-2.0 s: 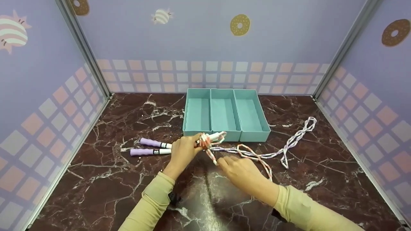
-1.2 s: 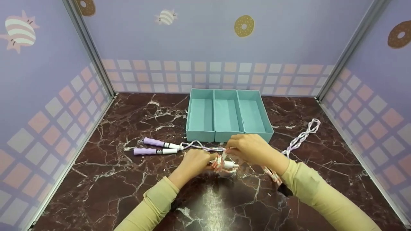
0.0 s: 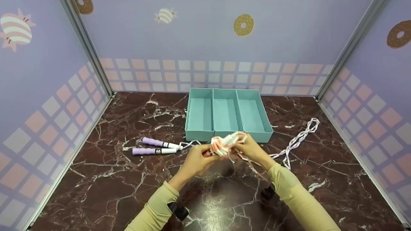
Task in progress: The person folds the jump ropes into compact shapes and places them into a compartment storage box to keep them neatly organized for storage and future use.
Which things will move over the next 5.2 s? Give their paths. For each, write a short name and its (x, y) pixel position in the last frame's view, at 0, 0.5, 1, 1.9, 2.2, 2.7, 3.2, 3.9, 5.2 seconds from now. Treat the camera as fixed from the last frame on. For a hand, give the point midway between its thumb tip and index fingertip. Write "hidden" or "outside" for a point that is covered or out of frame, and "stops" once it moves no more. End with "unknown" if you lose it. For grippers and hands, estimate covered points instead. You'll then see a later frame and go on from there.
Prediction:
orange and white beaded jump rope: (220, 146) (213, 138) (210, 134) (206, 131) (206, 129) (205, 127) (208, 130) (217, 152) (231, 169)
left hand: (218, 152) (213, 143) (210, 139) (204, 134) (203, 133) (202, 127) (203, 129) (207, 149) (225, 170)
right hand: (227, 143) (221, 146) (220, 151) (221, 157) (222, 158) (226, 159) (227, 160) (228, 156) (229, 151)

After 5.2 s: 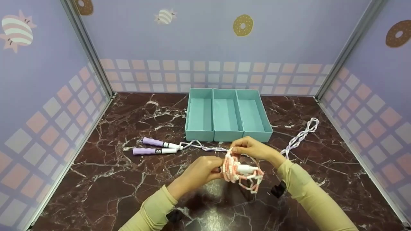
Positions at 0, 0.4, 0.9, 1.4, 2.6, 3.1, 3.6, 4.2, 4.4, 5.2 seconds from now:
orange and white beaded jump rope: (231, 169) (228, 155) (217, 138) (207, 133) (212, 136) (219, 146) (223, 155) (230, 171) (231, 171) (228, 159)
left hand: (225, 170) (224, 159) (211, 145) (203, 138) (207, 141) (211, 148) (212, 156) (220, 169) (222, 171) (223, 160)
right hand: (229, 150) (230, 149) (227, 150) (230, 149) (236, 161) (238, 163) (239, 163) (237, 157) (237, 155) (232, 144)

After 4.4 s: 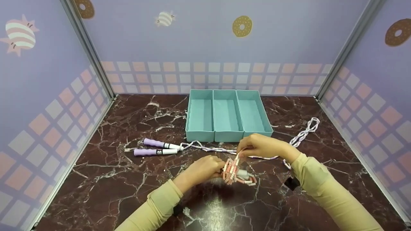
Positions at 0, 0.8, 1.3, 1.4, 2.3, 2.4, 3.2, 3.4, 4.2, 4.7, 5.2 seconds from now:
orange and white beaded jump rope: (231, 171) (228, 159) (224, 149) (224, 147) (219, 143) (220, 143) (224, 148) (224, 148) (224, 146) (221, 145) (221, 145)
left hand: (222, 171) (223, 160) (220, 152) (219, 151) (217, 150) (218, 151) (222, 156) (223, 156) (222, 154) (220, 150) (218, 149)
right hand: (236, 154) (232, 144) (234, 146) (232, 144) (227, 152) (228, 152) (229, 151) (229, 150) (237, 139) (228, 145) (227, 143)

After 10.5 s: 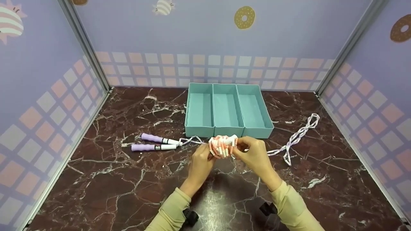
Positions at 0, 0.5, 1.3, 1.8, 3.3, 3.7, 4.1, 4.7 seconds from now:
orange and white beaded jump rope: (221, 147) (223, 146) (223, 146) (221, 145) (224, 163) (225, 160) (225, 161) (224, 150)
left hand: (215, 147) (218, 147) (219, 148) (217, 148) (218, 171) (220, 168) (219, 169) (222, 160)
right hand: (232, 144) (233, 142) (235, 140) (232, 141) (234, 155) (235, 153) (236, 150) (239, 140)

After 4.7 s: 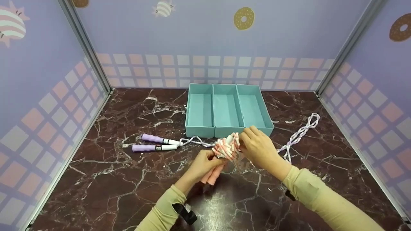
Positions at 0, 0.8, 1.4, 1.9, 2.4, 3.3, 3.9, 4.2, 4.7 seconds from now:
orange and white beaded jump rope: (225, 150) (219, 139) (221, 137) (219, 139) (221, 137) (224, 136) (224, 135) (225, 135) (221, 132)
left hand: (222, 159) (218, 146) (220, 144) (217, 148) (219, 145) (223, 144) (224, 143) (224, 143) (221, 139)
right hand: (239, 139) (232, 137) (234, 132) (233, 130) (233, 128) (234, 121) (234, 119) (234, 115) (237, 112)

